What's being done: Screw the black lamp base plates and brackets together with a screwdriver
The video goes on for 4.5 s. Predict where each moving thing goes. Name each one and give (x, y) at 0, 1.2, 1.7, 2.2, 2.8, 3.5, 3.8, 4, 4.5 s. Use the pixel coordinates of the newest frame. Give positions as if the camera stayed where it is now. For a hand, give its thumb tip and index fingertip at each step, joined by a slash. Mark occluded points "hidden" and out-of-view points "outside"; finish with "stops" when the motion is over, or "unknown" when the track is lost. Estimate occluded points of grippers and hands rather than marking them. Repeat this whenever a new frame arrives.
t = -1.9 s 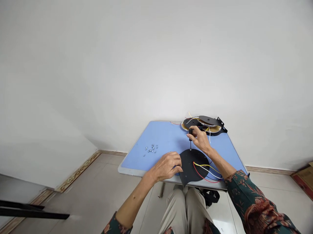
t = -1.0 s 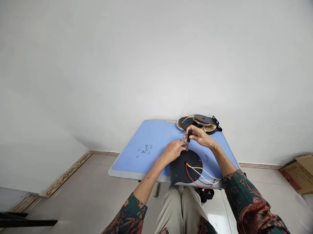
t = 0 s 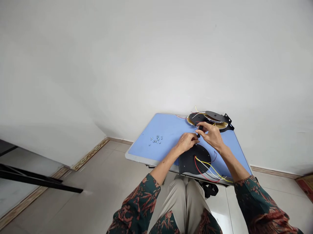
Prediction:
black-handled screwdriver: (200, 133) (201, 133) (202, 133) (203, 133) (208, 129) (212, 129) (209, 133) (219, 145) (220, 144)
left hand: (198, 141)/(198, 142) (199, 142)/(197, 143) (200, 142)/(197, 142) (198, 144)/(198, 144) (199, 144)/(196, 141) (159, 136)/(159, 136) (157, 138)/(158, 137) (164, 146)/(164, 144) (180, 154)/(180, 152)
right hand: (197, 129)/(196, 127) (201, 130)/(200, 127) (201, 130)/(199, 127) (201, 130)/(200, 126) (211, 126)/(211, 121) (215, 126)/(217, 122) (214, 127)/(213, 124) (217, 136)/(215, 135) (216, 143)/(215, 143)

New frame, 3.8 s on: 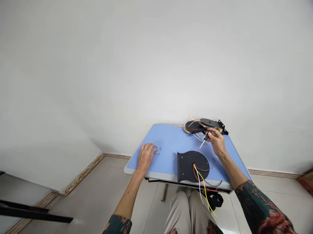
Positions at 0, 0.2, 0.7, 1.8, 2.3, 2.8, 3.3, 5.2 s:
black-handled screwdriver: (205, 139) (215, 150) (217, 149) (220, 153) stops
black base plate with bracket: (193, 166) (193, 166) (193, 166) (194, 159) (194, 160) (194, 156) (194, 143) (211, 144)
left hand: (156, 149)/(157, 148) (163, 156)/(163, 154) (180, 163)/(180, 161) (179, 160)/(181, 154) (186, 166)/(185, 153) (188, 163)/(188, 160) unknown
right hand: (209, 133)/(208, 131) (213, 141)/(211, 140) (213, 148)/(212, 149) (203, 158)/(209, 160) (205, 160)/(210, 160) (206, 155)/(209, 157) (204, 149)/(206, 154) (219, 155)/(224, 167)

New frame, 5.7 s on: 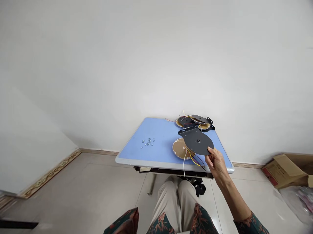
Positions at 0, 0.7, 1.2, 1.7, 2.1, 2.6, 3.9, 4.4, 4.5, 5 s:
black base plate with bracket: (197, 141) (202, 138) (186, 122) (185, 128) (182, 132) (185, 132) stops
tan lamp disc with wires: (183, 149) (183, 149) (186, 147) (191, 145) (192, 146) (194, 148) (193, 151) stops
right hand: (207, 146)/(211, 154) (200, 138)/(204, 146) (189, 148)/(182, 146) (195, 135)/(191, 143) (194, 136)/(192, 144) (191, 137)/(190, 145) (186, 145)/(185, 149) (189, 149)/(187, 148) (189, 148)/(186, 149) (187, 144)/(188, 150)

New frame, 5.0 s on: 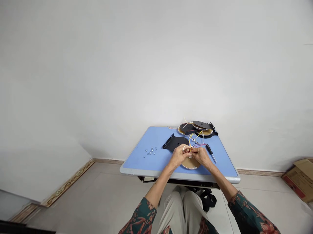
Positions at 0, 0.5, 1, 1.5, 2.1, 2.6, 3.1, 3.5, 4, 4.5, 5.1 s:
left hand: (193, 154)/(192, 152) (189, 145)/(187, 146) (181, 138)/(181, 138) (181, 139)/(181, 140) (182, 138)/(181, 138) (184, 141)/(183, 141) (182, 148)/(181, 148) (172, 153)/(177, 147) (173, 148)/(178, 143) (168, 148)/(171, 149) (171, 151)/(173, 152)
right hand: (189, 153)/(190, 158) (189, 155)/(187, 156) (189, 154)/(187, 154) (189, 154)/(187, 154) (187, 150)/(185, 145) (182, 144)/(184, 151) (185, 152)/(182, 156) (190, 148)/(189, 154) (190, 148)/(189, 154) (183, 148)/(182, 154) (182, 150)/(180, 156)

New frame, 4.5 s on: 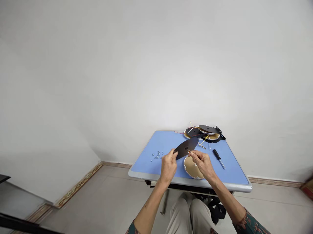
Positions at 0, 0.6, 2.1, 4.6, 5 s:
black base plate with bracket: (186, 148) (186, 152) (189, 153) (195, 154) (194, 154)
left hand: (175, 152)/(178, 153) (178, 155)/(180, 157) (180, 161)/(180, 166) (182, 170)/(189, 160) (180, 168)/(188, 160)

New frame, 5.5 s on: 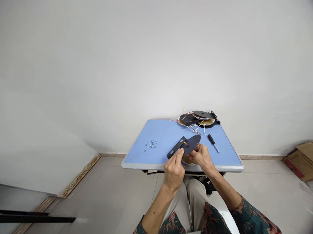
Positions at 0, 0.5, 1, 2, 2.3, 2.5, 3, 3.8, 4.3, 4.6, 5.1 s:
left hand: (176, 159)/(185, 149) (174, 158)/(183, 148) (172, 157)/(181, 148) (179, 149)/(186, 142) (179, 149)/(187, 144) (179, 150)/(187, 145) (179, 153)/(186, 148) (180, 155)/(187, 149) (180, 155)/(187, 150) (169, 156)/(175, 145) (176, 153)/(175, 147)
right hand: (187, 149)/(189, 154) (188, 150)/(189, 157) (186, 149)/(186, 154) (185, 137)/(188, 139) (187, 128)/(188, 130) (188, 127)/(189, 128) (190, 124)/(194, 127) (188, 145)/(187, 145) (188, 141)/(189, 146) (199, 144)/(198, 139) (198, 146)/(198, 146)

